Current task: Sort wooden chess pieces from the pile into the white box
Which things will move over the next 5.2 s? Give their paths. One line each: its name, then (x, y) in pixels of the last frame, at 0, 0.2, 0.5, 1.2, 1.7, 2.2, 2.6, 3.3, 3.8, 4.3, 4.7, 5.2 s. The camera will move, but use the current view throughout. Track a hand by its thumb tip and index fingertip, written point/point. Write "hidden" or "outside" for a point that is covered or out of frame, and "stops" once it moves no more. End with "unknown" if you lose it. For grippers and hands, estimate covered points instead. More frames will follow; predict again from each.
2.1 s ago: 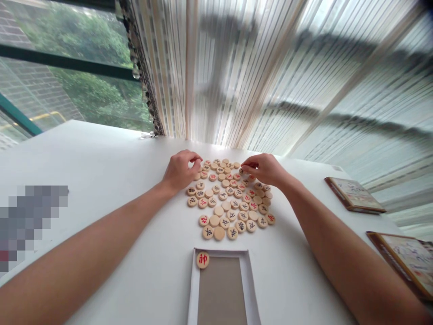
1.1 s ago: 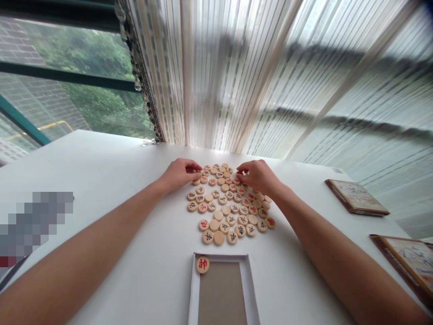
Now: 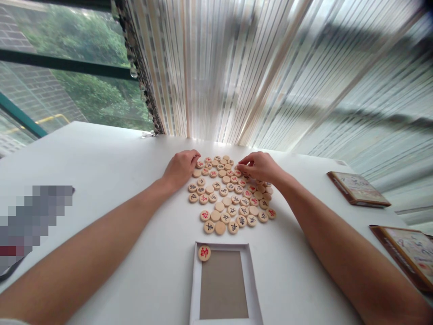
round wooden chess piece with black character: hidden hidden hidden (232, 172) (228, 214) (228, 223) (230, 221) (236, 226) (234, 227) (231, 224) stops
left hand: (198, 158)/(201, 160) (196, 158)/(201, 160) (195, 158)/(201, 159) (204, 159)/(208, 164) (232, 218)/(229, 216) (237, 229)/(234, 228) (234, 228)/(236, 216) (236, 236)/(239, 219) (238, 242)/(244, 228) (233, 235)/(233, 218) (230, 229)/(231, 215) (229, 230)/(230, 215)
right hand: (238, 167)/(238, 167) (238, 168)/(238, 169) (236, 169)/(239, 170) (230, 175)/(231, 170) (228, 221)/(225, 205) (227, 231)/(229, 220) (233, 223)/(230, 210) (225, 241)/(231, 221) (229, 237)/(235, 230) (231, 233)/(229, 215) (229, 235)/(232, 212) (228, 235)/(230, 214)

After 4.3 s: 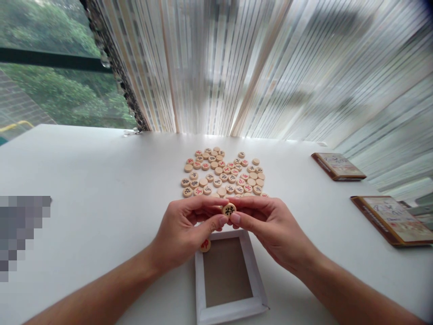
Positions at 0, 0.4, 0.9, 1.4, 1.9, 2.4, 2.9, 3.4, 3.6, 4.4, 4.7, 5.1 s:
round wooden chess piece with black character: (229, 211) (227, 207) (227, 210) (229, 210) (229, 214) (232, 218) (234, 222) (233, 221) (232, 221) (229, 221) (230, 224) (217, 239)
left hand: (232, 221)/(229, 205) (228, 216)/(227, 203) (226, 217)/(226, 203) (231, 221)/(231, 210) (232, 228)/(232, 206) (235, 231)/(238, 213) (237, 235)/(242, 221) (238, 234)/(239, 217) (236, 233)/(238, 215) (217, 222)/(226, 225) (215, 225)/(227, 229) (195, 200)/(208, 199)
right hand: (230, 219)/(225, 203) (227, 222)/(229, 200) (227, 222)/(227, 201) (227, 215)/(228, 219) (231, 211)/(232, 225) (222, 230)/(236, 229) (223, 236)/(233, 230) (226, 230)/(232, 225) (228, 230)/(231, 225) (223, 235)/(222, 220) (224, 235)/(222, 224) (216, 248)/(219, 239)

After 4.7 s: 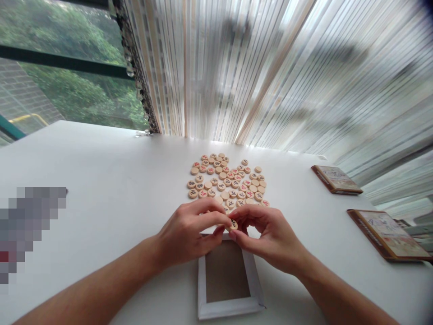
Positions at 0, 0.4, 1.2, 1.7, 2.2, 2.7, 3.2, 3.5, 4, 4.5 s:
round wooden chess piece with black character: (233, 225) (220, 238) (208, 243) stops
left hand: (220, 224)/(231, 229) (201, 200)/(214, 200) (201, 197)/(214, 198) (201, 197)/(214, 197) (200, 195)/(213, 196) (196, 176)/(204, 173) unknown
right hand: (227, 234)/(226, 225) (219, 246)/(223, 238) (207, 249)/(209, 243) (207, 249)/(210, 245) (212, 246)/(218, 240) (226, 220)/(230, 224) (231, 215)/(233, 219) stops

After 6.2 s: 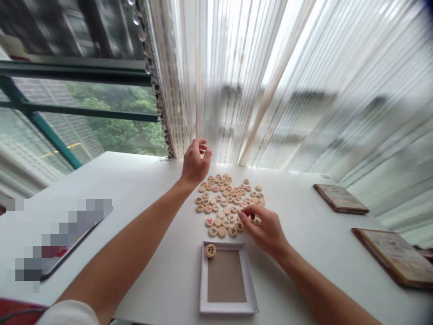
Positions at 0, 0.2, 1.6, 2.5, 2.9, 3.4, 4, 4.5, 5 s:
right hand: (241, 213)/(242, 219) (249, 204)/(249, 211) (265, 193)/(264, 198) (263, 187)/(261, 190) (249, 173)/(249, 174) (246, 176)/(245, 178) (231, 186)/(232, 186) stops

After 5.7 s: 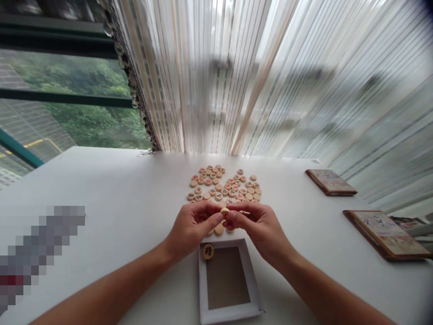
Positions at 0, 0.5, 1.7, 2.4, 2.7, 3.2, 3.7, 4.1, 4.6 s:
round wooden chess piece with red character: (225, 211) (223, 216) (229, 219) (225, 218) (223, 217) (223, 216) (224, 221) stops
left hand: (227, 215)/(227, 214) (226, 218)/(226, 217) (227, 229)/(232, 216) (225, 227)/(226, 215) (224, 225)/(225, 212) (225, 221)/(223, 215) (228, 231)/(230, 215) stops
right hand: (227, 214)/(225, 209) (222, 223)/(225, 215) (222, 230)/(227, 218) (223, 227)/(224, 211) (223, 226)/(223, 210) (221, 227)/(221, 214) (222, 219)/(225, 231) (218, 231)/(227, 230) (223, 223)/(224, 227)

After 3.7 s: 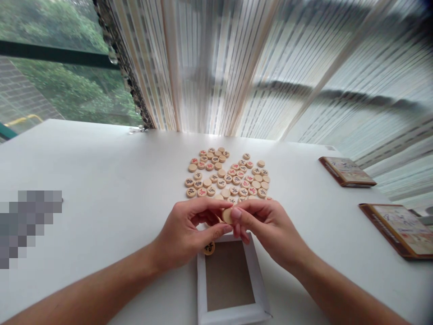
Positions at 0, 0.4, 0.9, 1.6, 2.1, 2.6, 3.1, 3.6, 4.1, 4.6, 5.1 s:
round wooden chess piece with red character: (229, 216) (232, 219) (230, 218) (231, 220) (229, 215) (232, 222) (229, 253) (224, 252) (221, 250) stops
left hand: (232, 228)/(235, 208) (232, 230)/(237, 215) (234, 230)/(235, 211) (234, 232)/(238, 213) (227, 220)/(225, 215) (223, 224)/(232, 226) (202, 201)/(214, 199) (204, 202)/(215, 202) stops
right hand: (227, 215)/(229, 227) (222, 230)/(231, 226) (228, 220)/(227, 223) (224, 226)/(230, 227) (227, 224)/(223, 214) (228, 230)/(226, 222) (233, 258)/(227, 254) (229, 257)/(224, 256) (224, 251)/(222, 252) (223, 250)/(226, 253) (221, 249)/(228, 257)

